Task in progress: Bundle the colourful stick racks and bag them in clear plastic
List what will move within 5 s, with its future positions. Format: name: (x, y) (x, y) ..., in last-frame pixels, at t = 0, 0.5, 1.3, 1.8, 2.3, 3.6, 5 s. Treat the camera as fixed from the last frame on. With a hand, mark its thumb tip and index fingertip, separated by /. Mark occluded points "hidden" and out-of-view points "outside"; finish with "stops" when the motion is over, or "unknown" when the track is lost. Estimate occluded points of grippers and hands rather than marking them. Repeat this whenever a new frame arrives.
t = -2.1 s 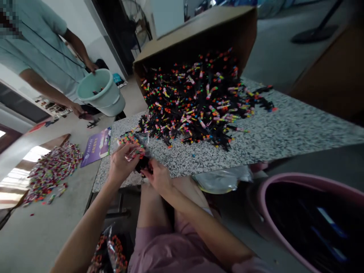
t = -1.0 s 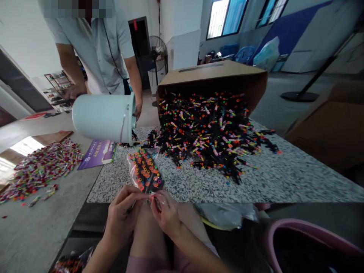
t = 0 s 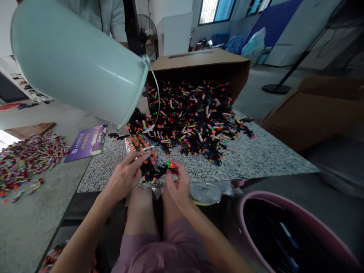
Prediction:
clear plastic bag of colourful sticks: (140, 150) (142, 148) (138, 153) (139, 159) (135, 154) (134, 150) (137, 152)
black stick with colourful tips: (166, 168) (180, 172) (169, 174) (160, 192) (157, 179) (158, 166) hidden
left hand: (138, 166)/(152, 153) (137, 163)/(153, 148) (174, 179)/(175, 170) (149, 175)/(147, 158) (146, 165)/(148, 165) (154, 155)/(154, 155) (154, 167)/(155, 158)
right hand: (169, 170)/(168, 163) (191, 159)/(193, 152) (179, 180)/(180, 167) (155, 190)/(154, 187) (152, 177)/(155, 178) (155, 171)/(157, 174) (153, 169)/(154, 169)

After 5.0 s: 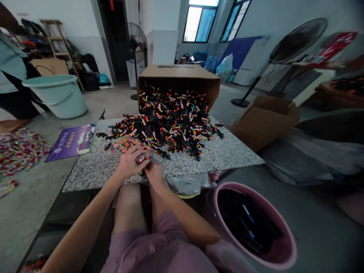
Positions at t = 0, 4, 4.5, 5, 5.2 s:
black stick with colourful tips: hidden hidden (151, 164) (158, 168) (149, 172)
right hand: (144, 166)/(144, 166) (144, 154)/(144, 147) (170, 149)/(173, 150) (167, 162)/(169, 161) (149, 180)/(149, 172)

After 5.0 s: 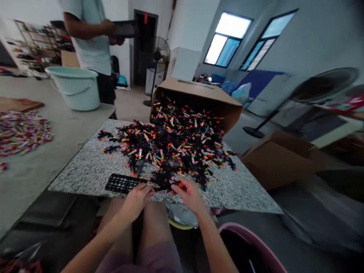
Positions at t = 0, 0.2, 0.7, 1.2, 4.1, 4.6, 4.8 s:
black stick with colourful tips: (158, 187) (146, 190) (141, 182) (135, 178) (103, 165) stops
left hand: (151, 191)/(153, 188) (141, 202)/(143, 199) (119, 198)/(119, 188) (115, 193)/(116, 185) (107, 177)/(109, 176) stops
right hand: (171, 184)/(172, 183) (144, 201)/(147, 189) (132, 191)/(134, 189) (124, 183)/(126, 183) (181, 167)/(183, 162) unknown

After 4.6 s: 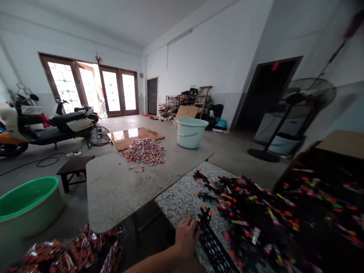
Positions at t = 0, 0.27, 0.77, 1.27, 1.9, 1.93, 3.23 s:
black plastic grid rack: (216, 249) (215, 250) (239, 270) (221, 250) (214, 237) (214, 238) (226, 252)
black stick with colourful tips: hidden hidden outside (235, 246) (208, 227) (208, 227) hidden
left hand: (199, 231)/(198, 228) (197, 228)/(197, 226) (199, 228)/(195, 223) (193, 232)/(195, 226) (193, 231)/(195, 228) (193, 231)/(195, 228) (212, 254)/(197, 215)

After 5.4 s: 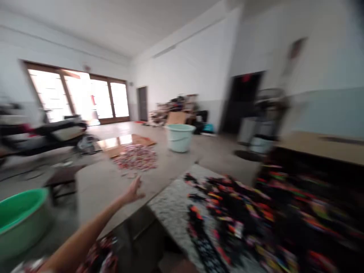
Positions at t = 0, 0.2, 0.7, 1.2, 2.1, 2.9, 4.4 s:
black plastic grid rack: (206, 248) (206, 248) (206, 248) (215, 262) (215, 247) (216, 252) (214, 247)
black stick with colourful tips: hidden hidden hidden hidden (252, 257) (233, 265) hidden
left hand: (145, 195)/(141, 179) (88, 158)/(82, 152) (192, 269)/(178, 218) (204, 258)/(190, 216) (203, 249)/(191, 219) (204, 256)/(194, 221) (204, 255)/(193, 222)

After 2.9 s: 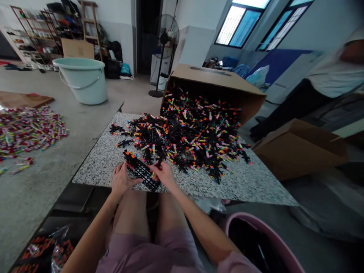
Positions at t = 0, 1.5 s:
right hand: (151, 165)/(155, 165) (177, 154)/(181, 155)

